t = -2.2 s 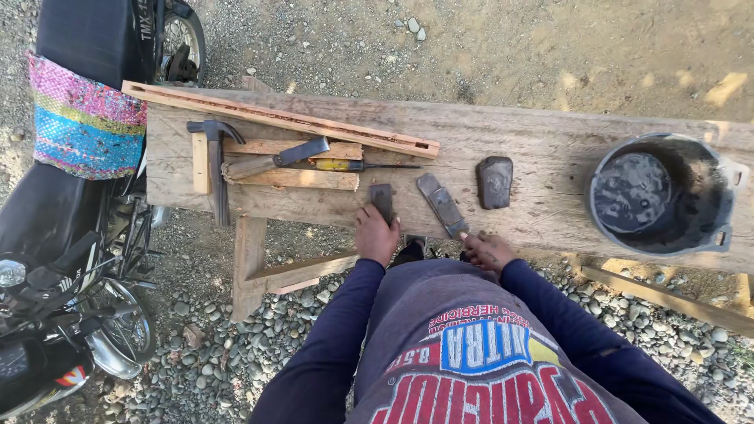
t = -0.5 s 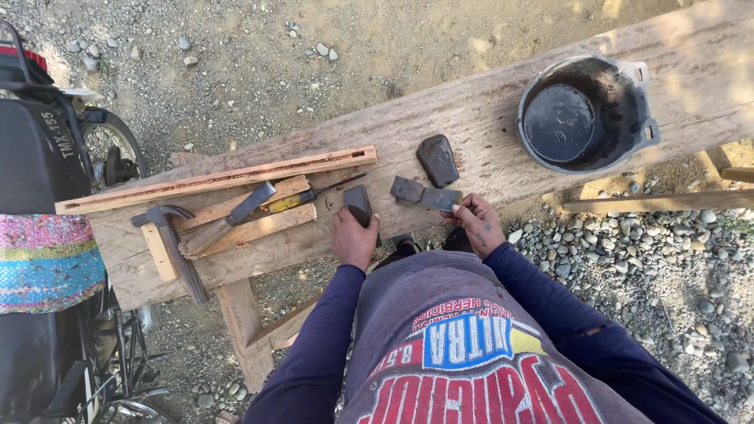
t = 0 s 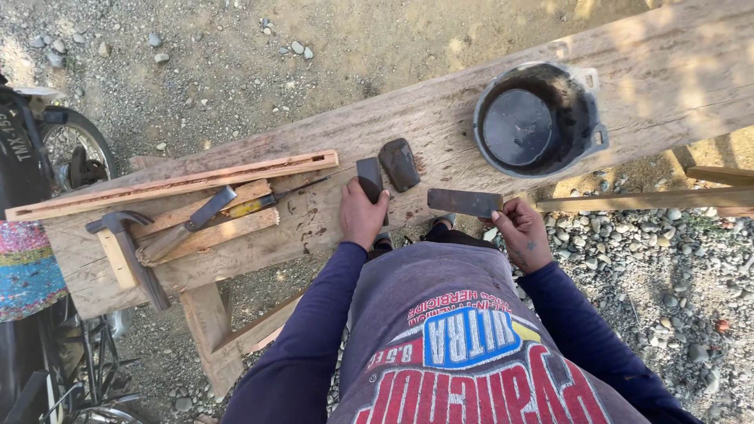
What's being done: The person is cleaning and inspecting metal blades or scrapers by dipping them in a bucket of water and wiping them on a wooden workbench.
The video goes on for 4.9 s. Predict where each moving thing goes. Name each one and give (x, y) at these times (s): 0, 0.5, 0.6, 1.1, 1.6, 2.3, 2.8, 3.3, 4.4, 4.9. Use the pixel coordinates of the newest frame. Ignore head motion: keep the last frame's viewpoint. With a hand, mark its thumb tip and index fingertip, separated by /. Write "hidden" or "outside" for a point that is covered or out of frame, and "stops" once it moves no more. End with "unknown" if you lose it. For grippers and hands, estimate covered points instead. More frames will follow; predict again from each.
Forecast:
dark rectangular sharpening stone: (371, 181) (449, 149) (449, 149) (480, 156) (480, 156) (480, 156) (480, 156) (480, 156) (448, 166) (448, 162)
long flat steel plane blade: (464, 203) (547, 180) (547, 178) (514, 171) (546, 192) (597, 218) (564, 187) (443, 183) (441, 192) (439, 191)
left hand: (386, 193)/(357, 180) (465, 162)/(430, 144) (465, 163)/(431, 143) (522, 190)/(520, 177) (548, 210)/(546, 196) (546, 209)/(570, 168) (514, 199)/(518, 154) (452, 200)/(428, 183) (446, 204)/(438, 182) (444, 204)/(441, 183)
right hand: (495, 214)/(499, 216) (573, 170)/(577, 161) (569, 165)/(574, 154) (543, 147)/(543, 138) (621, 146)/(580, 164) (658, 266)/(647, 189) (627, 252)/(596, 152) (496, 186)/(476, 161) (464, 202)/(471, 181) (473, 225)/(457, 203)

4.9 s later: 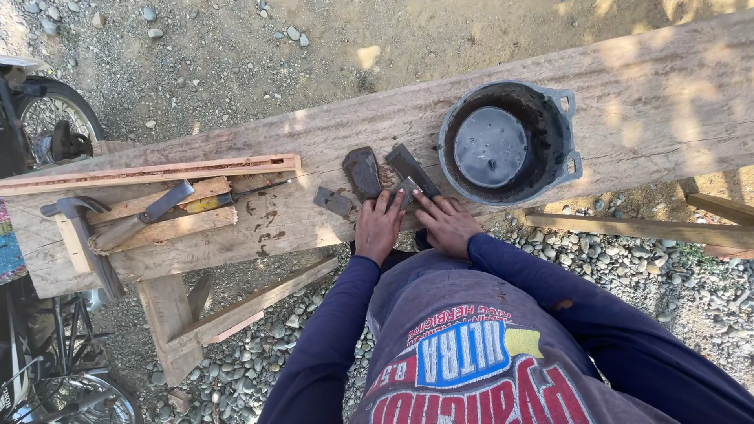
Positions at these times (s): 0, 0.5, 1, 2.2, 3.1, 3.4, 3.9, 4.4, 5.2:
left hand: (403, 213)/(402, 191) (404, 213)/(404, 192) (408, 225)/(409, 203) (402, 207)/(402, 187) (405, 208)/(403, 188) (408, 221)/(409, 200) (408, 221)/(408, 200) (407, 209)/(405, 189) (410, 225)/(410, 205)
right hand: (432, 236)/(418, 212) (433, 233)/(425, 213) (442, 241)/(429, 223) (437, 228)/(426, 207) (441, 230)/(430, 211) (445, 244)/(434, 221) (446, 242)/(434, 218) (443, 232)/(433, 212) (450, 247)/(434, 224)

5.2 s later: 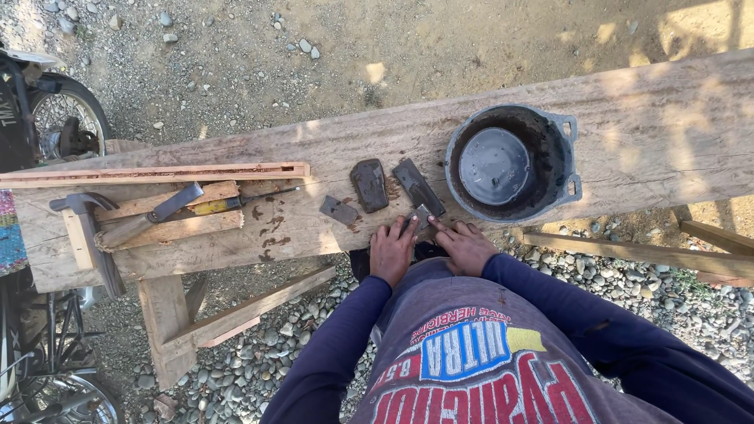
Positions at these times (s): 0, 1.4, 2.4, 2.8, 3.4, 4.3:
dark rectangular sharpening stone: (418, 187) (418, 187) (418, 187) (418, 187) (418, 187) (401, 202)
long flat steel plane blade: (417, 221) (415, 233) (434, 267) (435, 266) (421, 257) (387, 228)
left hand: (414, 239)/(416, 219) (412, 250)/(412, 230) (415, 260)/(448, 244) (416, 255)/(448, 239) (400, 245)/(427, 224) (390, 237)/(377, 211)
right hand: (452, 264)/(438, 240) (451, 269)/(438, 250) (463, 216)/(439, 226) (439, 220)/(446, 231) (470, 176)/(436, 193) (416, 238)/(412, 214)

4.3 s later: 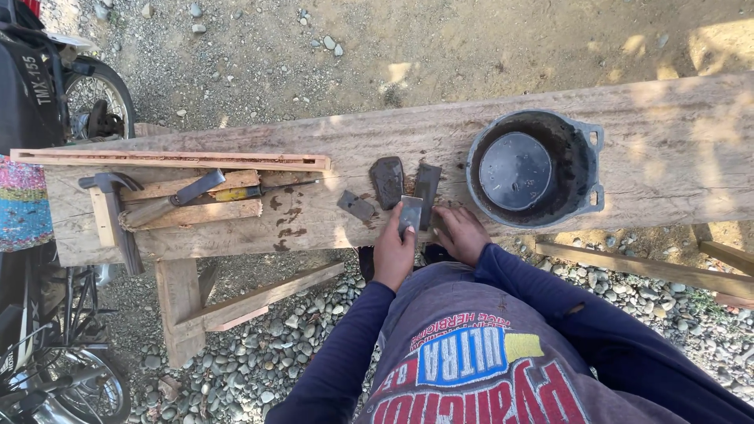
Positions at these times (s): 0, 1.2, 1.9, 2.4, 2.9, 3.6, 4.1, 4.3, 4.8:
dark rectangular sharpening stone: (425, 194) (430, 176) stops
long flat steel plane blade: (409, 219) (420, 218) (429, 199) (428, 201) (425, 210) (425, 222) (426, 212) stops
left hand: (411, 229)/(400, 202) (423, 225)/(415, 200) (431, 205)/(423, 182) (430, 207)/(423, 181) (426, 206)/(422, 181) (426, 217)/(420, 196) (427, 207)/(421, 186) stops
right hand: (437, 232)/(435, 208) (426, 264)/(428, 213) (429, 256)/(437, 194) (427, 255)/(437, 193) (425, 255)/(435, 193) (422, 272)/(432, 204) (423, 261)/(433, 195) stops

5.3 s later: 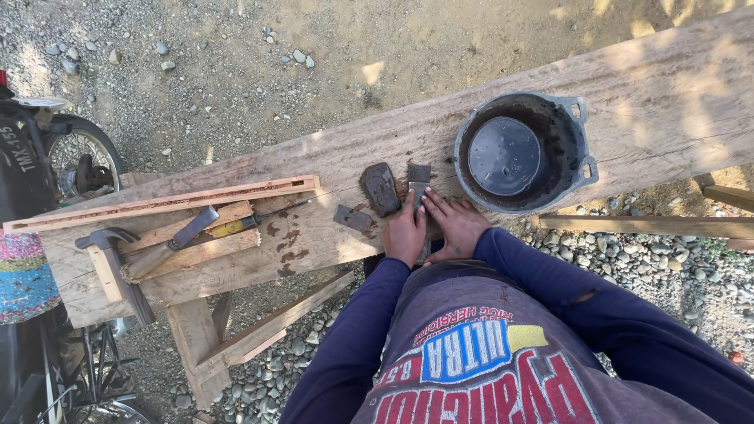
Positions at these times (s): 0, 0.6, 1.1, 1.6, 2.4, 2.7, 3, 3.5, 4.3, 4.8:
long flat steel plane blade: (422, 216) (424, 211) (418, 223) (413, 241) (415, 230) (413, 241) (415, 234) stops
left hand: (422, 209)/(412, 189) (423, 206)/(414, 185) (418, 216)/(410, 192) (414, 235)/(406, 207) (414, 224)/(407, 197) (413, 235)/(407, 206) (415, 227)/(408, 199) stops
right hand: (430, 266)/(426, 197) (429, 261)/(428, 193) (421, 272)/(423, 201) (416, 288)/(420, 218) (416, 277)/(421, 207) (416, 288)/(420, 219) (417, 281)/(422, 211) stops

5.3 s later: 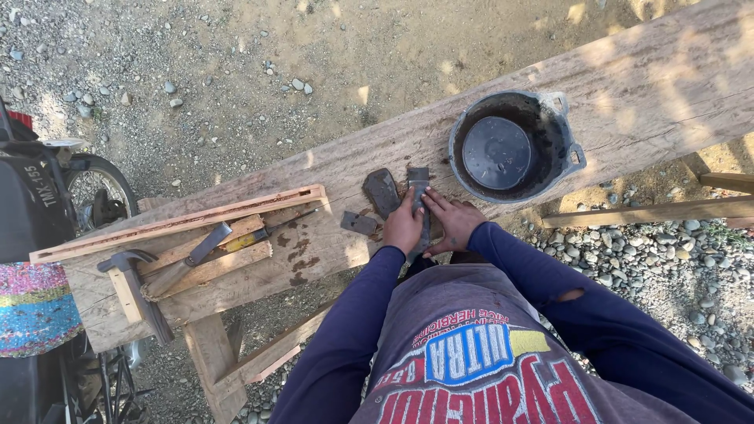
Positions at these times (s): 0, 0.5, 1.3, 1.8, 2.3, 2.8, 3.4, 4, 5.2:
long flat steel plane blade: (423, 217) (422, 222) (423, 227) (424, 230) (422, 210) (425, 226) (424, 233) stops
left hand: (422, 210)/(411, 186) (422, 213)/(412, 191) (422, 220)/(413, 196) (424, 224)/(414, 199) (422, 203)/(412, 180) (425, 219)/(415, 196) (424, 228)/(414, 205) stops
right hand: (427, 261)/(425, 195) (428, 265)/(425, 199) (430, 270)/(427, 206) (431, 273)/(428, 209) (430, 253)/(426, 187) (432, 269)/(428, 204) (431, 276)/(426, 213) (430, 283)/(426, 218) (431, 281)/(426, 212)

